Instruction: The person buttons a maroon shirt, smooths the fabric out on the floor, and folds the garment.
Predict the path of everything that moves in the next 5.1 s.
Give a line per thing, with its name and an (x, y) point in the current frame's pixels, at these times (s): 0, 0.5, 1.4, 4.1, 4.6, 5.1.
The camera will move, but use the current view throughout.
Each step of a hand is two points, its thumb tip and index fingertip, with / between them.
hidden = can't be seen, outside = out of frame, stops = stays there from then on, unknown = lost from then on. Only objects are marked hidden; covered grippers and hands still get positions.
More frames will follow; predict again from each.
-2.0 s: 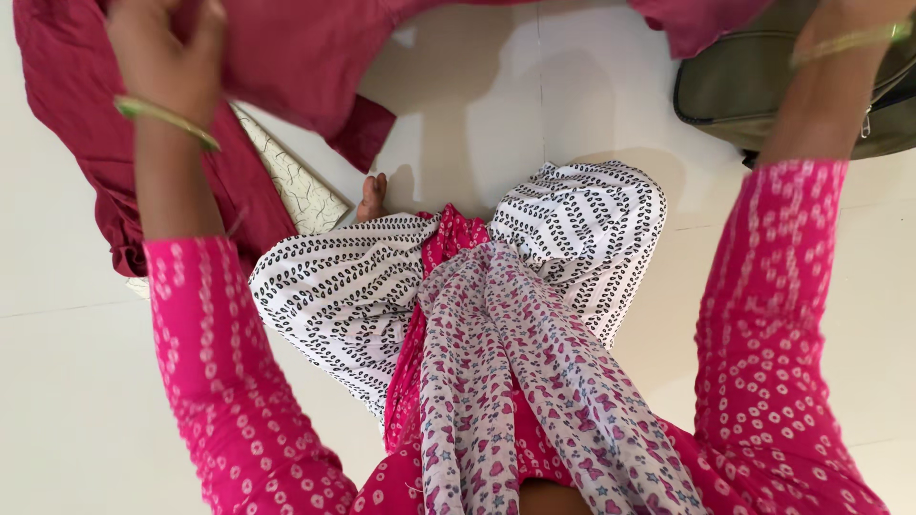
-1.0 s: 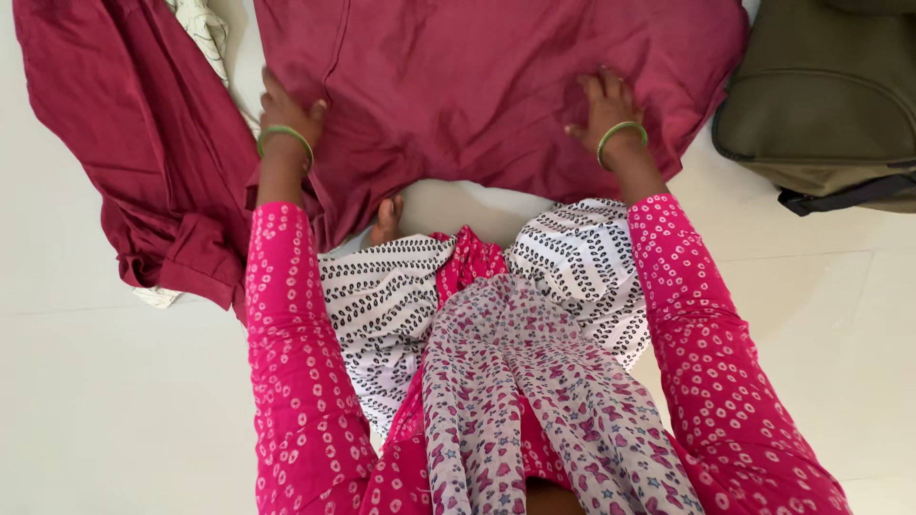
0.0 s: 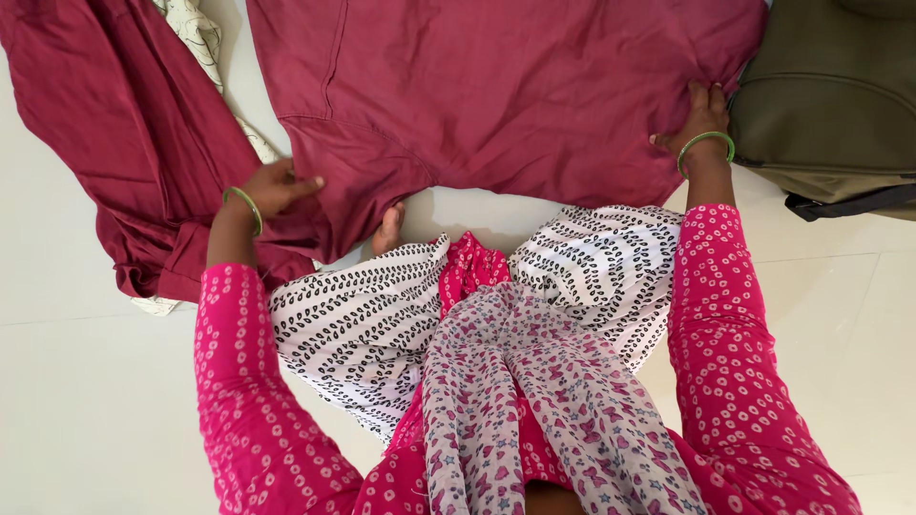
maroon shirt: (494, 83) (492, 87) (477, 58) stops
left hand: (322, 184)/(306, 172) (279, 98)/(263, 102) (341, 42)/(285, 1) stops
right hand: (652, 145)/(695, 83) (686, 81)/(719, 41) (558, 87)/(565, 28) unknown

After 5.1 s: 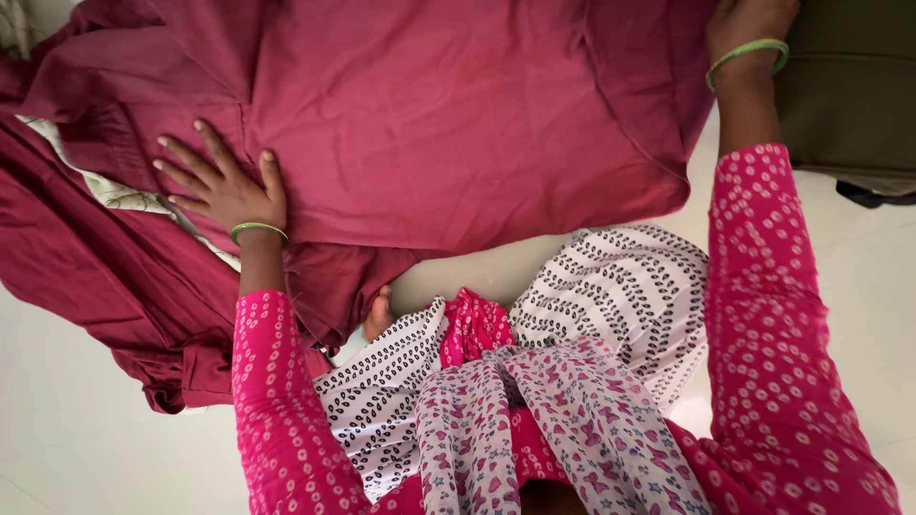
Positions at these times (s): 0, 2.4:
left hand: (266, 146)/(196, 123) (319, 61)/(288, 13)

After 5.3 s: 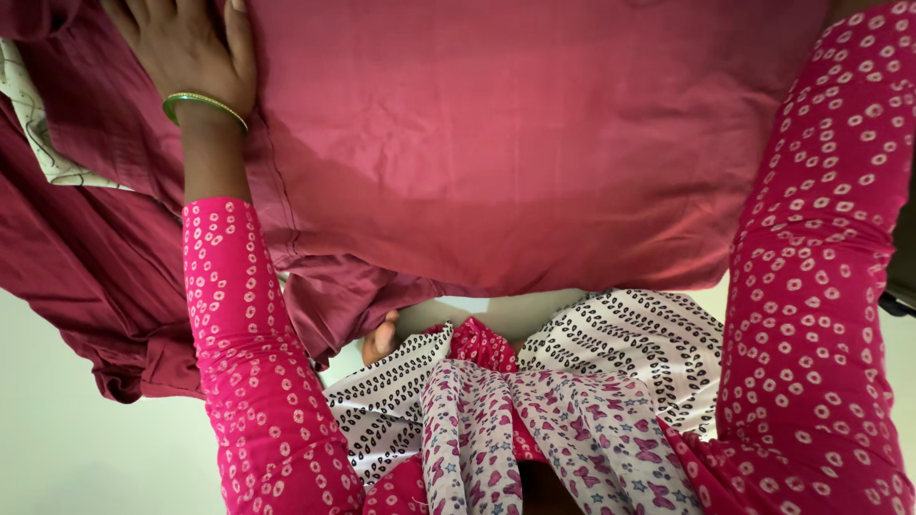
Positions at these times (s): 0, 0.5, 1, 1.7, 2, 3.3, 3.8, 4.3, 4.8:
maroon shirt: (472, 114) (469, 116) (467, 118) (467, 118) (467, 118) (488, 122) stops

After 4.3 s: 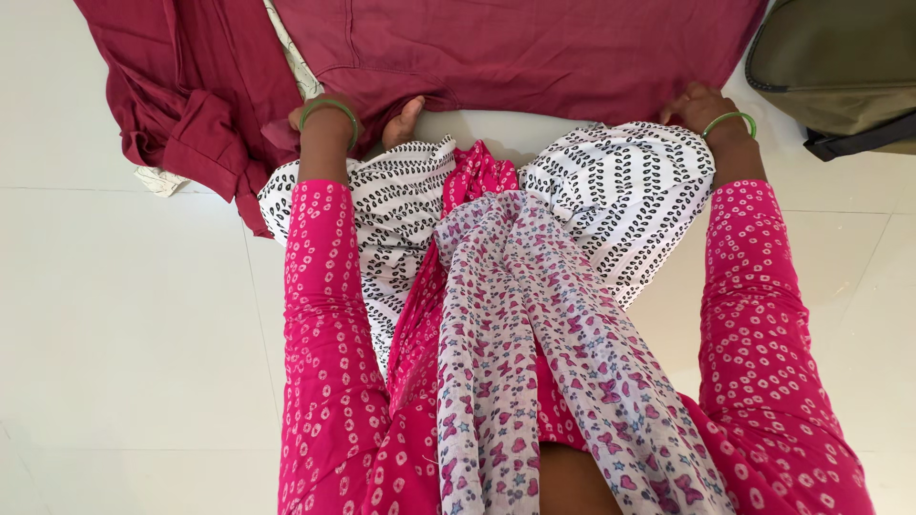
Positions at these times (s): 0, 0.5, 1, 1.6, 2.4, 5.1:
maroon shirt: (508, 43) (509, 45) (506, 46) (510, 36) (521, 2) hidden
left hand: (356, 133)/(339, 120) (359, 140)/(349, 86) (347, 121)/(347, 94) (331, 55)/(311, 27) outside unknown
right hand: (670, 130)/(663, 124) (679, 116)/(671, 108) (677, 119)/(666, 111) (716, 64)/(717, 57) outside unknown

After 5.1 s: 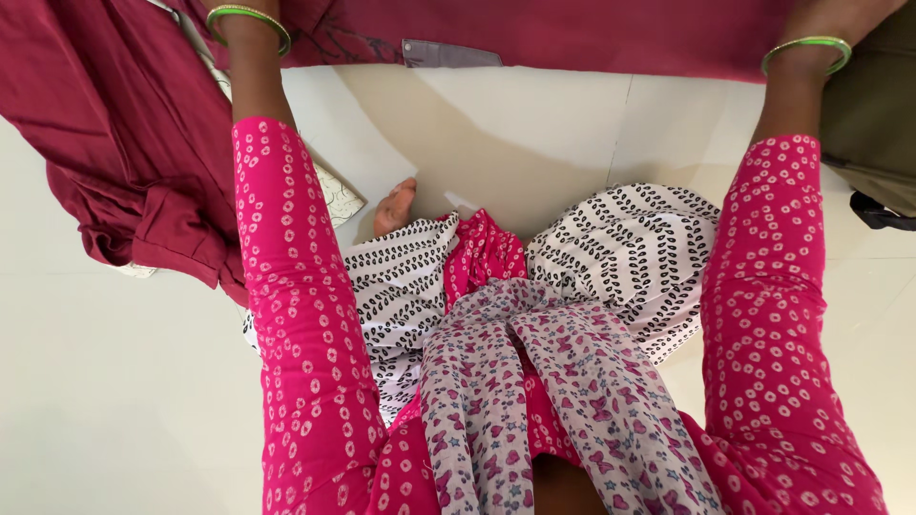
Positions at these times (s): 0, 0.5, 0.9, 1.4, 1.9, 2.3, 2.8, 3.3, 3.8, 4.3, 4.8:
maroon shirt: hidden (513, 33) (508, 29) (505, 23) (500, 18) (501, 36) (498, 39) (498, 39) (496, 52) (504, 28) (500, 39)

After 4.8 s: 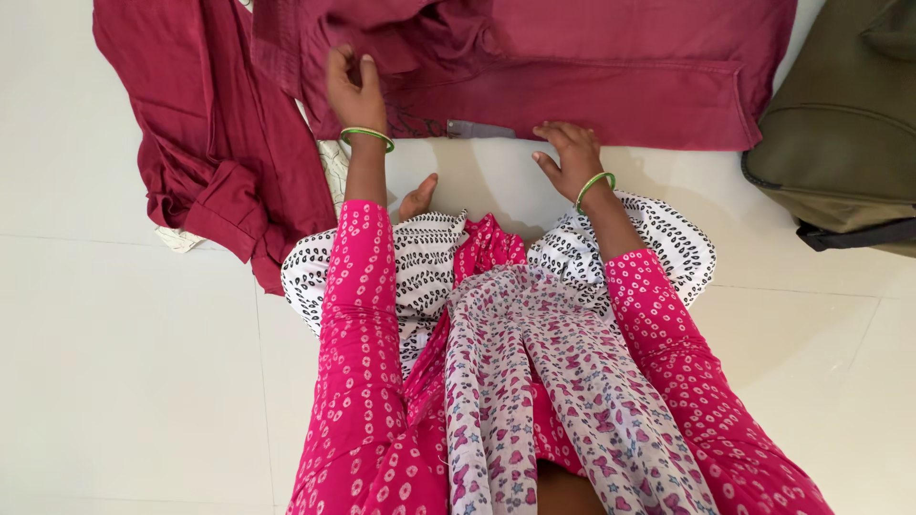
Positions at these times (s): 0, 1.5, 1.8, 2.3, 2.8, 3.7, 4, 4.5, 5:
maroon shirt: (515, 64) (514, 158) (509, 166) (517, 141) stops
left hand: (365, 58)/(356, 48) (466, 220)/(469, 211) (482, 217)/(476, 207) (497, 210)/(498, 201) (496, 211)/(499, 200) (500, 217)/(504, 199) (494, 198)/(505, 198) (497, 207)/(500, 201) (499, 207)/(502, 202)
right hand: (536, 157)/(537, 132) (506, 246)/(511, 219) (513, 236)/(521, 212) (514, 224)/(520, 207) (513, 217)/(518, 209) stops

